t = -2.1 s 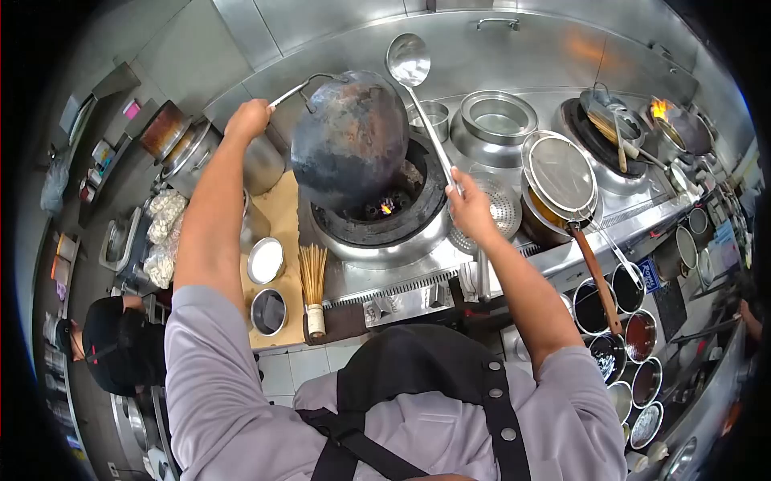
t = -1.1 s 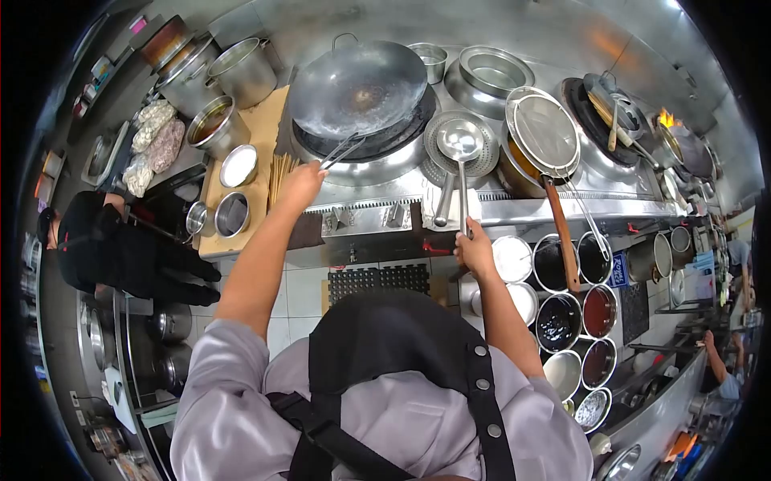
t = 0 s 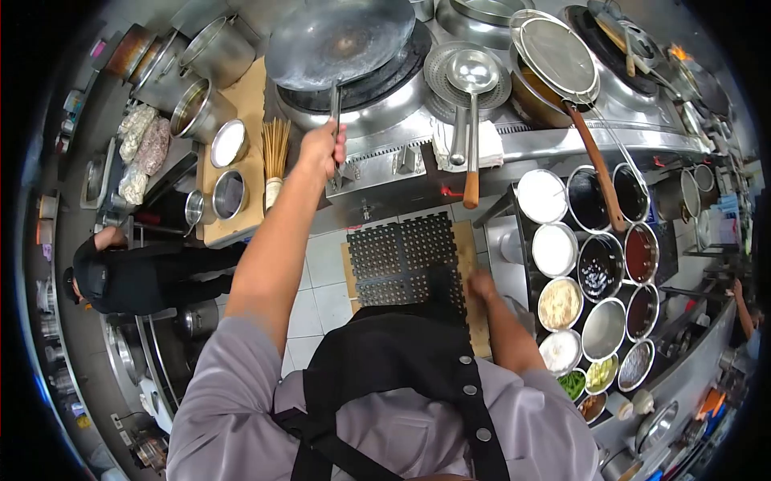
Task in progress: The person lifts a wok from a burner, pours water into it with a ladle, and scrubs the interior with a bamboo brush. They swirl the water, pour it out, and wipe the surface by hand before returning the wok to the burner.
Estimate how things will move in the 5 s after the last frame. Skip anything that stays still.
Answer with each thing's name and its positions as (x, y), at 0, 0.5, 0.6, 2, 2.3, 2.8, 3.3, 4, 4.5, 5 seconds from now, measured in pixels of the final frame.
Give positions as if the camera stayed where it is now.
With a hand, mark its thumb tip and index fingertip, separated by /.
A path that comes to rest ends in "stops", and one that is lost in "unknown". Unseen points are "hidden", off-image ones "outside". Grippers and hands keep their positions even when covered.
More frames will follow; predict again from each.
dark steel wok: (341, 38) (361, 38) (362, 40) (300, 119) (300, 119) (309, 80) (305, 91) (307, 85) (322, 61) (337, 50)
metal wok-gripping tongs: (335, 120) (333, 124) (334, 124) (345, 314) (386, 242) (357, 112) (347, 125) (361, 166) (348, 121) (341, 241)
left hand: (334, 120)/(345, 131) (330, 131)/(339, 139) (330, 129)/(340, 138) (347, 332)/(356, 322) (376, 338)/(376, 306) (318, 356)/(317, 347) (294, 376)/(295, 370) (302, 376)/(304, 370) (304, 364)/(305, 358) (295, 363)/(298, 356)
right hand: (467, 269)/(468, 278) (474, 187)/(462, 185) (478, 191)/(466, 189) (363, 335)/(361, 332) (387, 263)/(389, 270) (358, 118)/(356, 129) (350, 133)/(348, 143) (365, 167)/(367, 183) (352, 127)/(351, 138) (354, 249)/(359, 263)

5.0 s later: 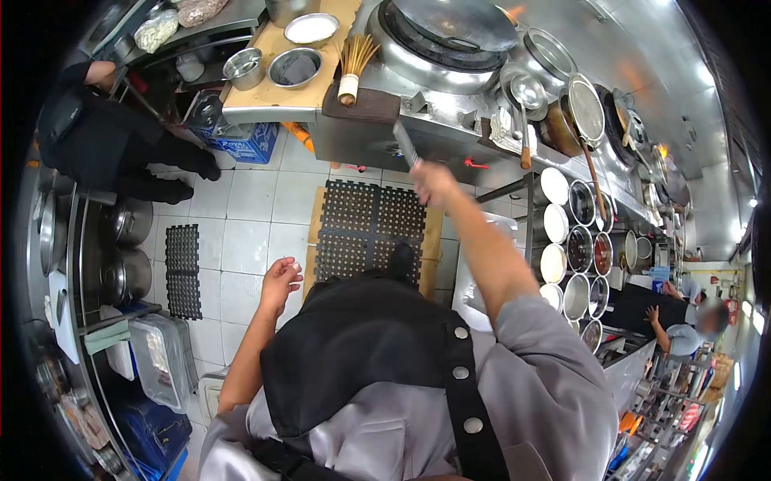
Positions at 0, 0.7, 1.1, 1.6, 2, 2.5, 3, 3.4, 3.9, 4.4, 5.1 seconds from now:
dark steel wok: (458, 20) (458, 20) (458, 20) (458, 20) (463, 21) (457, 20) (451, 19) (453, 19) (452, 25) outside (461, 4)
steel ladle with wooden grip: (524, 114) (524, 114) (524, 114) (524, 114) (524, 114) (524, 114) (524, 114) (524, 114) (524, 114) (532, 108) (536, 99)
metal wok-gripping tongs: (408, 150) (333, 192) (355, 199) (425, 108) (458, 86) (454, 75) (439, 63) (462, 47) (470, 27) outside outside
left hand: (296, 265)/(295, 261) (352, 223)/(359, 234) (357, 223)/(355, 229) (420, 117)/(416, 128) (454, 87)/(450, 97) (452, 74)/(445, 86) (436, 64)/(427, 73) (452, 50)/(441, 37) (464, 27)/(452, 17) outside outside
right hand: (418, 162)/(414, 176) (342, 239)/(338, 223) (401, 278)/(400, 271) (449, 286)/(451, 287) (442, 283)/(441, 286) (461, 197)/(458, 201) (480, 166)/(472, 170) (476, 196)/(466, 199) (528, 164)/(513, 160) (530, 136)/(528, 139) (510, 155)/(505, 154)

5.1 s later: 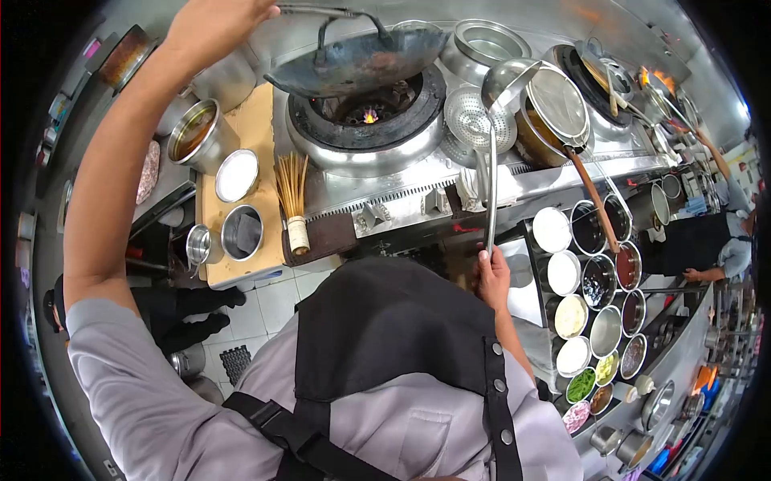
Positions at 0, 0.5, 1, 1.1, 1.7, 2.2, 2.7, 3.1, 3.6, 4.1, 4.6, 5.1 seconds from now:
dark steel wok: (358, 64) (365, 55) (361, 45) (360, 43) (354, 47) (352, 52) (353, 56) (349, 54) (356, 54) (354, 45) stops
steel ladle with wooden grip: (493, 142) (483, 138) (473, 88) (470, 74) (416, 54) (410, 58) (398, 62) (408, 54) (391, 62) (429, 38) (410, 41) (427, 47)
metal wok-gripping tongs: (311, 11) hidden hidden hidden hidden hidden hidden hidden hidden outside stops
left hand: (273, 15)/(250, 18) outside unknown
right hand: (481, 252)/(477, 247) (499, 244)/(489, 240) unknown

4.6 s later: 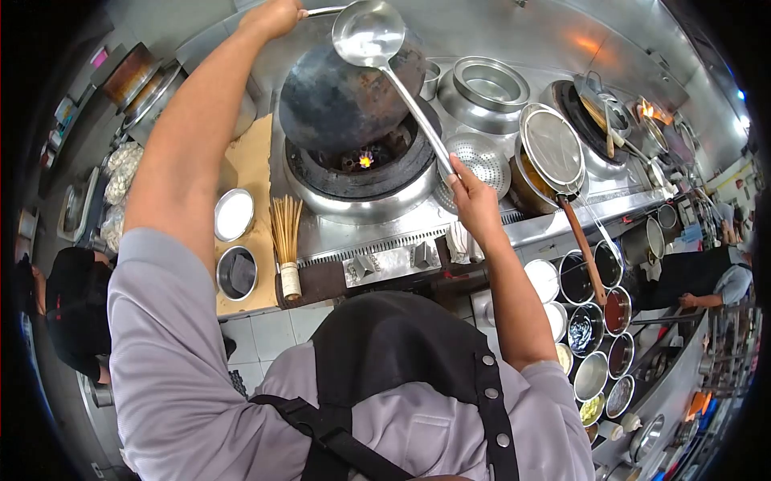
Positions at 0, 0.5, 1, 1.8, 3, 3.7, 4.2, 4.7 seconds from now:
steel ladle with wooden grip: (404, 91) (422, 97) (435, 108) (448, 106) (420, 100) (378, 121) (416, 113) (447, 77)
right hand: (452, 181)/(455, 158) (458, 181)/(461, 159) (460, 178)/(462, 159) (465, 169)/(466, 152) (447, 193)/(451, 170) (442, 210)/(441, 184) (448, 199)/(453, 176) (459, 168)/(464, 145)

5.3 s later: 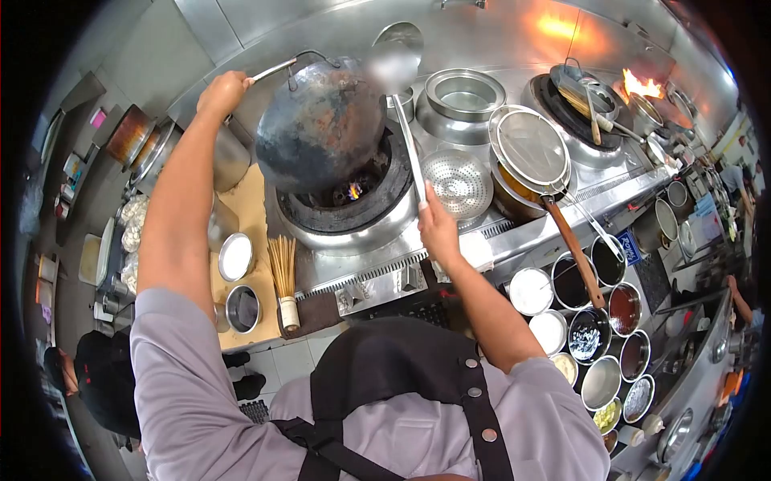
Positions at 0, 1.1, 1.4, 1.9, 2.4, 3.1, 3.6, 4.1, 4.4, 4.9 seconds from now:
dark steel wok: (320, 125) (318, 126) (310, 132) (319, 130) (314, 131) (325, 132) (339, 195) (328, 187) (332, 179) (342, 170)
steel ladle with wooden grip: (405, 123) (388, 129) (373, 141) (340, 165) (348, 121) (420, 167) (477, 280) (493, 307) (467, 224) (461, 221)
metal wok-gripping tongs: (270, 72) (265, 76) (260, 79) (258, 80) (247, 86) (262, 94) (339, 223) (311, 248) (323, 258) (333, 252)
left hand: (250, 79)/(242, 86) (247, 84)/(237, 92) (244, 87)/(236, 93) (240, 87)/(233, 93) (236, 90)/(230, 98) (245, 108)/(237, 114) (327, 242)/(317, 242) (309, 266)/(305, 265) (320, 277)/(322, 282) (331, 271)/(343, 275)
right hand: (421, 203)/(425, 180) (422, 211)/(422, 192) (419, 217)/(418, 196) (410, 234)/(401, 212) (408, 204)/(402, 179) (447, 268)/(450, 243) (488, 371)/(491, 350) (503, 398)/(509, 377) (479, 292)/(485, 272) (463, 286)/(456, 292)

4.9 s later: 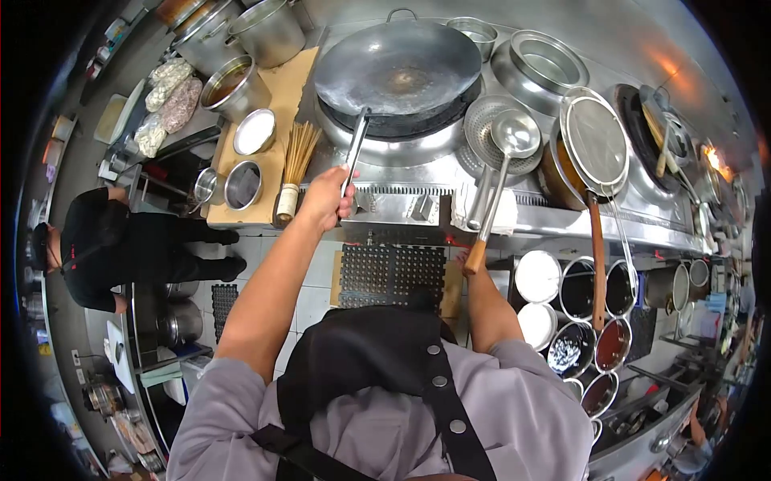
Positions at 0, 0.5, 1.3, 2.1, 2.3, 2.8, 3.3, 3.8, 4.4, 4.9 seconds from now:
dark steel wok: (398, 67) (394, 65) (356, 85) (357, 82) (367, 75) (373, 75) (377, 70) (411, 92) (385, 84) (385, 84)
metal wok-gripping tongs: (355, 149) (369, 148) (346, 318) (371, 186) (373, 159) (406, 154) (391, 155) (388, 169) (440, 361) (377, 190)
left hand: (346, 168)/(357, 177) (360, 166)/(368, 176) (338, 330)/(338, 332) (238, 436)/(236, 426) outside outside (231, 480)/(227, 469) (294, 405)/(288, 403) (289, 390)/(285, 391) (290, 371)/(287, 372)
right hand: (473, 242)/(463, 244) (472, 250)/(459, 252) (433, 406)/(439, 407) (377, 200)/(373, 211) (380, 169)/(375, 178) (410, 167)/(406, 173) (393, 168)/(393, 174) (387, 168)/(387, 177) (435, 373)/(442, 375) (384, 204)/(380, 215)

